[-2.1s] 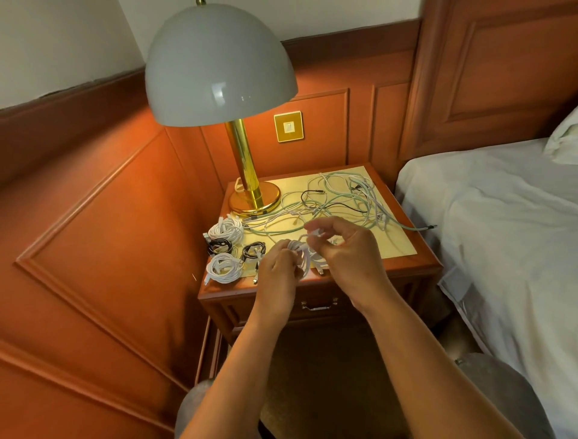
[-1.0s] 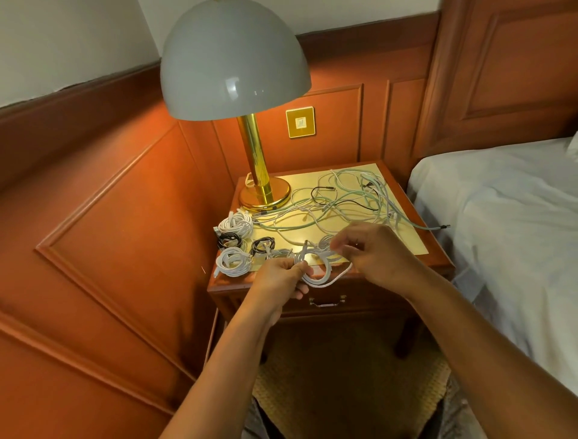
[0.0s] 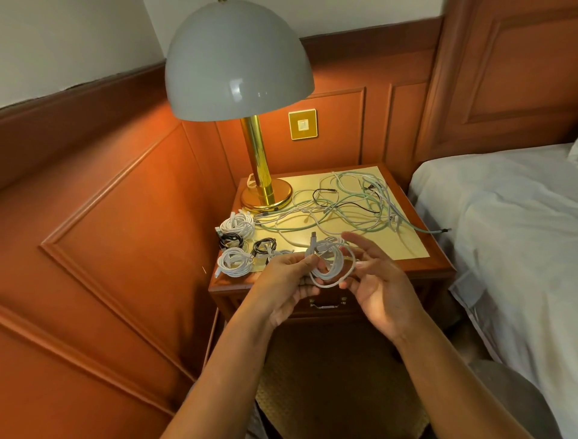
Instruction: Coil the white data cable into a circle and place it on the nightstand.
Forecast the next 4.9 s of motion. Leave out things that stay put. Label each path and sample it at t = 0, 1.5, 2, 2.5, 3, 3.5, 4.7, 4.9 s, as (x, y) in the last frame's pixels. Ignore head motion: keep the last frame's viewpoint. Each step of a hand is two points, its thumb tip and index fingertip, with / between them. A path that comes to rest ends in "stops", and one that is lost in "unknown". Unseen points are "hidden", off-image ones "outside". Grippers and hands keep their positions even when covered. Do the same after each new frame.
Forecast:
white data cable: (329, 262) (290, 245) (336, 260) (329, 266) (309, 258) (311, 259) (320, 261) (312, 258)
left hand: (317, 256)/(326, 267) (282, 244)/(292, 249) (322, 250)/(335, 262) (317, 258)/(330, 272) (300, 257)/(311, 265) (298, 255)/(312, 264) (308, 254)/(316, 266) (299, 252)/(308, 265)
right hand: (349, 263)/(342, 236) (373, 291)/(368, 280) (378, 239)/(366, 245) (361, 249)/(344, 239) (362, 294)/(347, 274) (353, 271)/(338, 250) (332, 273)/(325, 264) (336, 284)/(333, 272)

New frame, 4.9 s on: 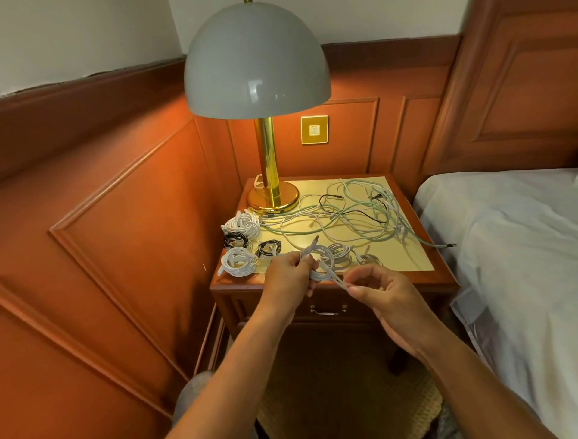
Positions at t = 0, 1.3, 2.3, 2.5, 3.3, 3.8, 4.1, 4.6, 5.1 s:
white data cable: (322, 263) (343, 276) (342, 268) (347, 269) (355, 282) (294, 282) (339, 280) (351, 275) (343, 264)
left hand: (308, 256)/(317, 270) (334, 265)/(343, 279) (328, 263)/(338, 276) (334, 262)/(344, 275) (341, 262)/(350, 285) (285, 268)/(295, 284) (326, 269)/(335, 285) (342, 266)/(344, 270) (333, 258)/(336, 262)
right hand: (344, 292)/(343, 279) (335, 273)/(330, 255) (359, 255)/(358, 261) (356, 256)/(357, 251) (353, 272)/(349, 263) (437, 262)/(422, 261) (358, 282)/(350, 280) (367, 269)/(363, 263) (376, 264)/(364, 256)

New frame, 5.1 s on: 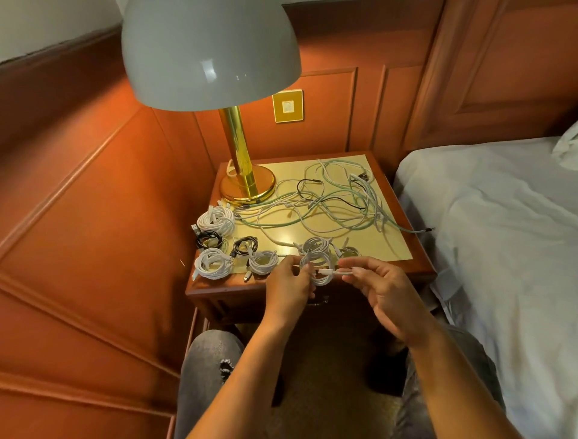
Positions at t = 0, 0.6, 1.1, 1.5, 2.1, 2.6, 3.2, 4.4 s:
white data cable: (319, 269) (318, 256) (320, 254) (327, 255) (315, 250) (319, 247) (330, 256) (352, 260)
left hand: (309, 261)/(313, 265) (308, 252)/(310, 254) (310, 248)/(312, 252) (323, 249)/(323, 254) (301, 247)/(304, 252) (308, 241)/(308, 247) (322, 252)/(325, 256) (340, 255)/(342, 260)
right hand: (352, 270)/(340, 262) (342, 254)/(339, 258) (342, 250)/(340, 252) (333, 253)/(333, 226) (351, 256)/(341, 253) (341, 252)/(339, 243) (365, 250)/(357, 246) (372, 266)/(377, 275)

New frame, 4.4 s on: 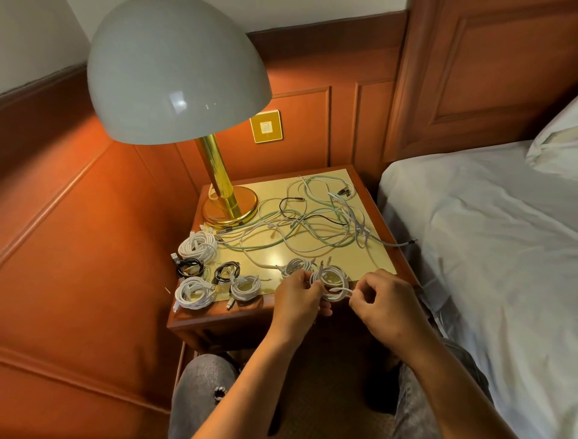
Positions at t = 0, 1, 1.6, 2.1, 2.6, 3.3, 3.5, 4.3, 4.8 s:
white data cable: (331, 283) (331, 270) (333, 272) (335, 268) stops
white data cable: hidden (348, 216) (348, 216) (348, 216) (348, 216) (348, 216) (342, 212) (349, 129) (350, 168)
left hand: (319, 278)/(322, 284) (326, 274)/(320, 263) (335, 282)/(314, 266) (330, 281)/(320, 264) (315, 277)/(314, 265) (266, 230)/(263, 220) (267, 231)/(267, 226) (291, 105)/(300, 101) (356, 106)/(366, 102)
right hand: (350, 290)/(355, 299) (338, 262)/(344, 264) (341, 279)/(346, 260) (346, 268)/(348, 258) (349, 268)/(355, 256) (296, 214)/(291, 213) (297, 221)/(294, 222) (311, 47)/(322, 39) (350, 124)/(350, 115)

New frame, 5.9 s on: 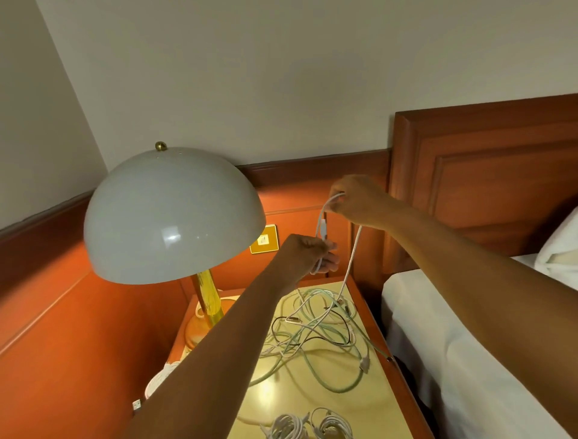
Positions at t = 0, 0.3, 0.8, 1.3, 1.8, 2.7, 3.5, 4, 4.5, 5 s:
white data cable: (343, 235) (330, 257) (315, 262) (309, 258) (307, 249) (279, 289) (277, 297) (271, 302) (267, 297) (278, 309)
left hand: (329, 242)/(337, 249) (317, 250)/(330, 257) (303, 239)/(315, 247) (302, 227)/(315, 237) (309, 241)/(319, 248) (281, 274)/(293, 287) (273, 285)/(291, 285) (274, 289)/(288, 300) (261, 279)/(279, 281) (278, 298)/(291, 318)
right hand: (324, 205)/(330, 207) (336, 244)/(331, 255) (319, 299)/(308, 314) (327, 279)/(336, 307) (315, 223)/(315, 228) (286, 278)/(306, 283) (285, 320)/(283, 338) (273, 276)/(280, 282) (273, 319)/(289, 344) (282, 275)/(277, 283)

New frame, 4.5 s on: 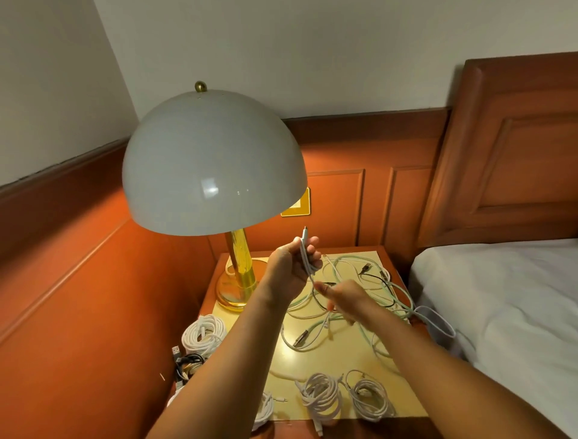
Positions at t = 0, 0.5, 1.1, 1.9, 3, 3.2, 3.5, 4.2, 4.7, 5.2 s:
white data cable: (306, 260) (321, 272) (307, 344) (288, 368) (289, 409) (292, 414) (290, 416) (320, 421) (308, 419) (310, 424)
left hand: (301, 241)/(321, 244) (322, 261)/(334, 283) (301, 334)/(321, 335) (276, 358)/(293, 373) (289, 376)/(284, 377) (291, 380)/(289, 383) (268, 396)/(277, 398) (316, 403)/(323, 401) (293, 413)/(305, 425) (296, 412)/(306, 422)
right hand: (312, 282)/(326, 308) (329, 237)/(323, 245) (295, 352)/(304, 325) (290, 365)/(296, 364) (305, 376)/(292, 364) (320, 376)/(302, 382) (364, 342)/(344, 346) (312, 371)/(305, 372) (316, 384)/(302, 385) (307, 388)/(292, 393)

